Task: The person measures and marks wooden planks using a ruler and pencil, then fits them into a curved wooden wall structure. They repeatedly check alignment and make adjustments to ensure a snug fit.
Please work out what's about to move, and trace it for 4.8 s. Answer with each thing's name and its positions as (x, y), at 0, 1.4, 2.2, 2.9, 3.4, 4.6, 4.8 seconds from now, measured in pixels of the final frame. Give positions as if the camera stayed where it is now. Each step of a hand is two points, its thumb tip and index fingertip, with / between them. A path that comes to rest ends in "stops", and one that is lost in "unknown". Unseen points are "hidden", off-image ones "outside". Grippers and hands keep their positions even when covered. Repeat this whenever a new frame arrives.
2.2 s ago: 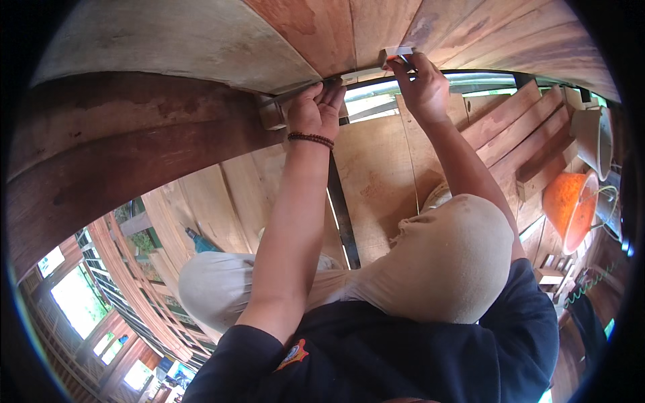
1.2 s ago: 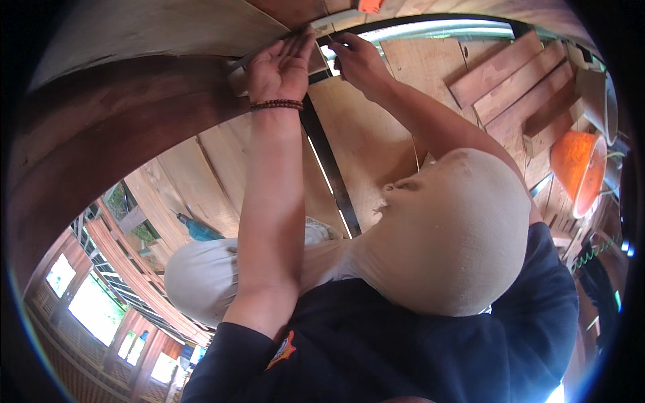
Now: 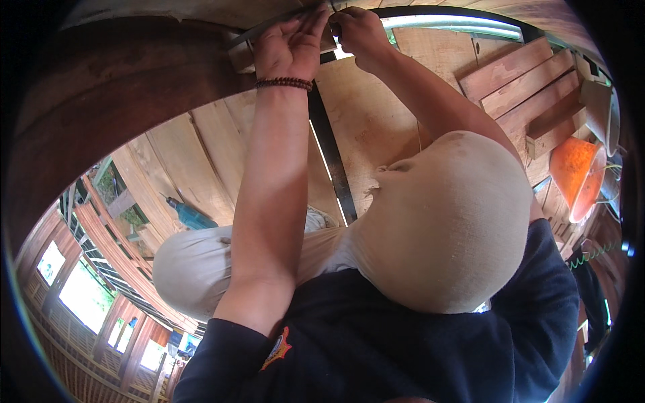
steel try square with orange handle: (292, 16) (306, 8) (299, 10) (313, 76) stops
left hand: (289, 22)/(306, 5) (279, 17)/(299, 7) (275, 12)/(285, 13) (290, 51)/(298, 53) (295, 59)/(304, 61) stops
right hand: (333, 16)/(328, 22) outside outside (365, 31)/(360, 31) (336, 14)/(330, 16) (334, 12)/(327, 16) (337, 22)/(332, 27)

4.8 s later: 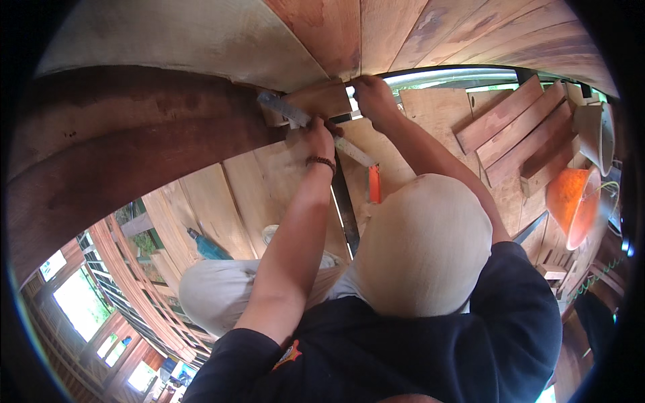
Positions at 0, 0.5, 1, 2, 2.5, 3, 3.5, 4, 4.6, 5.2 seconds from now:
steel try square with orange handle: (329, 134) (338, 122) (421, 136) (379, 288) (282, 337) (304, 327) (312, 320) (308, 342) (295, 300) (252, 282)
thin dark pen: hidden hidden hidden (436, 387) (348, 308) hidden hidden hidden hidden hidden
left hand: (319, 117)/(324, 117) (362, 131)/(365, 137) (433, 154)/(427, 159) (444, 300)/(461, 275) (300, 342)/(329, 307) unknown
right hand: (353, 85)/(348, 89) (396, 129)/(393, 127) (491, 201)/(489, 196) (417, 361)/(432, 359) (306, 372)/(317, 347) (328, 337)/(343, 320) (333, 334)/(341, 319) (328, 355)/(336, 340) unknown

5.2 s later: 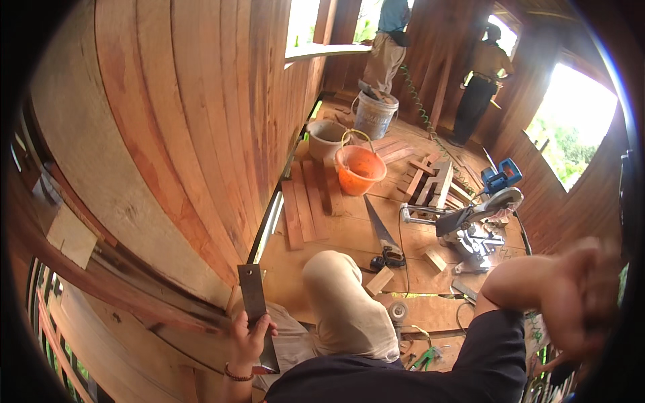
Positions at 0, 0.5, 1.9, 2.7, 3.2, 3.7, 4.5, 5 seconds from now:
steel try square with orange handle: (257, 314) (248, 319) (203, 322) (210, 321) (208, 316) (212, 336) stops
left hand: (261, 317)/(260, 316) (254, 318)/(254, 314) (222, 332)/(223, 326) (222, 334)/(221, 326) (224, 327)/(223, 317) (218, 338)/(215, 322) (219, 334)/(218, 320) (222, 341)/(220, 324)
right hand: (574, 164)/(580, 147) (507, 214)/(508, 184) (342, 261)/(343, 262) (432, 144)/(429, 145) (464, 135)/(461, 136) (486, 144)/(484, 145) (488, 138)/(486, 139) (450, 137)/(450, 133)

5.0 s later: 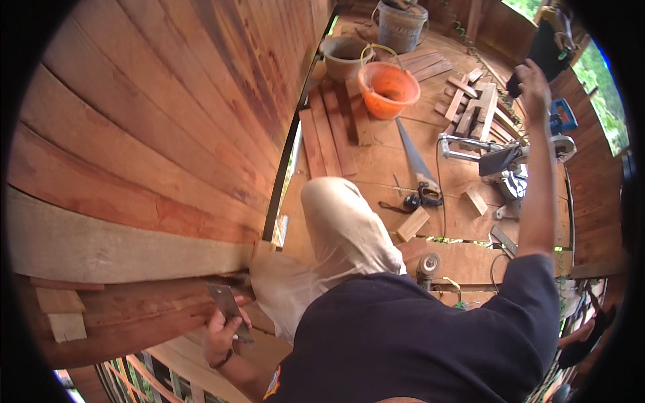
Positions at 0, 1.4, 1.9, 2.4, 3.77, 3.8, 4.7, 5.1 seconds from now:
steel try square with orange handle: (231, 313) (226, 281) (224, 237) (173, 201) (45, 164) (45, 166) (39, 165) (38, 167)
green carpenter pencil: hidden hidden (310, 198) (264, 118) (91, 31) (90, 36) (83, 62) (88, 60)
left hand: (240, 316)/(238, 298) (241, 299)/(240, 285) (204, 254)/(196, 235) (160, 234)/(164, 216) (47, 182)/(27, 175) (46, 185)/(26, 179) (45, 196)/(24, 191) (48, 184)/(21, 194)
right hand: (523, 74)/(522, 67) (529, 62)/(522, 63) (298, 209)/(291, 200) (245, 139)/(235, 123) (71, 60)/(90, 64) (71, 63)/(91, 64) (65, 99)/(72, 50) (66, 104)/(72, 48)

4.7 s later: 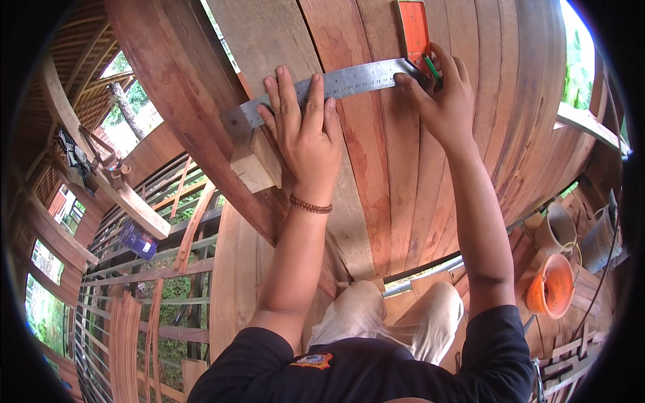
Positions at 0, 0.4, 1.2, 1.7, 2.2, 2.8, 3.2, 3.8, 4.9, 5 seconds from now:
steel try square with orange handle: (348, 82) (346, 82) (338, 85) (342, 80) (346, 79) (341, 81) (340, 81) (340, 82) (338, 84) (335, 85)
green carpenter pencil: (431, 69) (435, 71) (453, 76) (443, 72) (478, 85) (410, 127) (396, 133) stops
left hand: (332, 102)/(321, 77) (342, 101)/(318, 76) (348, 103)/(331, 75) (341, 105)/(343, 87) (338, 110)/(349, 93) (337, 111)/(349, 93) (335, 111)/(348, 92) (332, 112)/(348, 92) (339, 115)/(347, 92) (343, 112)/(350, 90)
right hand: (402, 74)/(428, 47) (398, 76)/(428, 45) (418, 66)/(430, 46) (413, 66)/(427, 43) (444, 76)/(441, 59) (385, 116)/(393, 104) (374, 114)/(382, 105) (370, 111)/(378, 105) stops

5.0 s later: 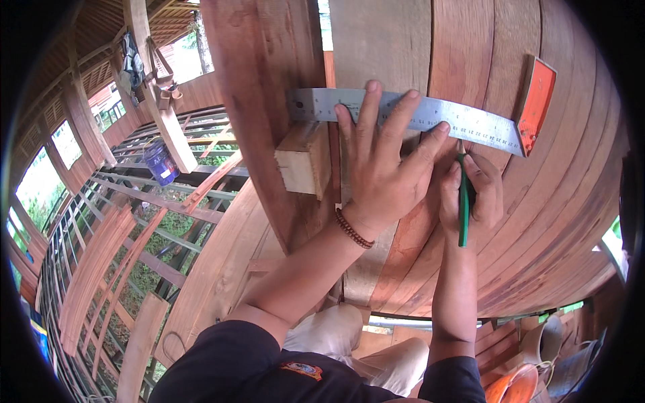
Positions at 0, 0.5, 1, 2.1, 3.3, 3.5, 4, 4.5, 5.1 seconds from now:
steel try square with orange handle: (428, 114) (435, 115) (428, 115) (460, 302) (367, 305) (375, 305) stops
green carpenter pencil: (464, 196) (483, 216) (526, 156) (505, 328) (397, 317) (396, 316) (387, 316) (379, 316) (398, 316)
left hand: (423, 148)/(442, 129) (424, 145)/(444, 130) (412, 150)/(441, 131) (302, 264)/(279, 220) (352, 315)/(353, 316) (363, 305)/(362, 306) (365, 298)/(364, 298) stops
right hand: (454, 158)/(465, 159) (479, 176)/(490, 166) (503, 115)/(538, 110) (500, 305)/(513, 305) (397, 306)/(408, 304) (397, 306)/(408, 302) (394, 316)/(409, 313) (378, 313)/(379, 312) (396, 304)/(399, 305)

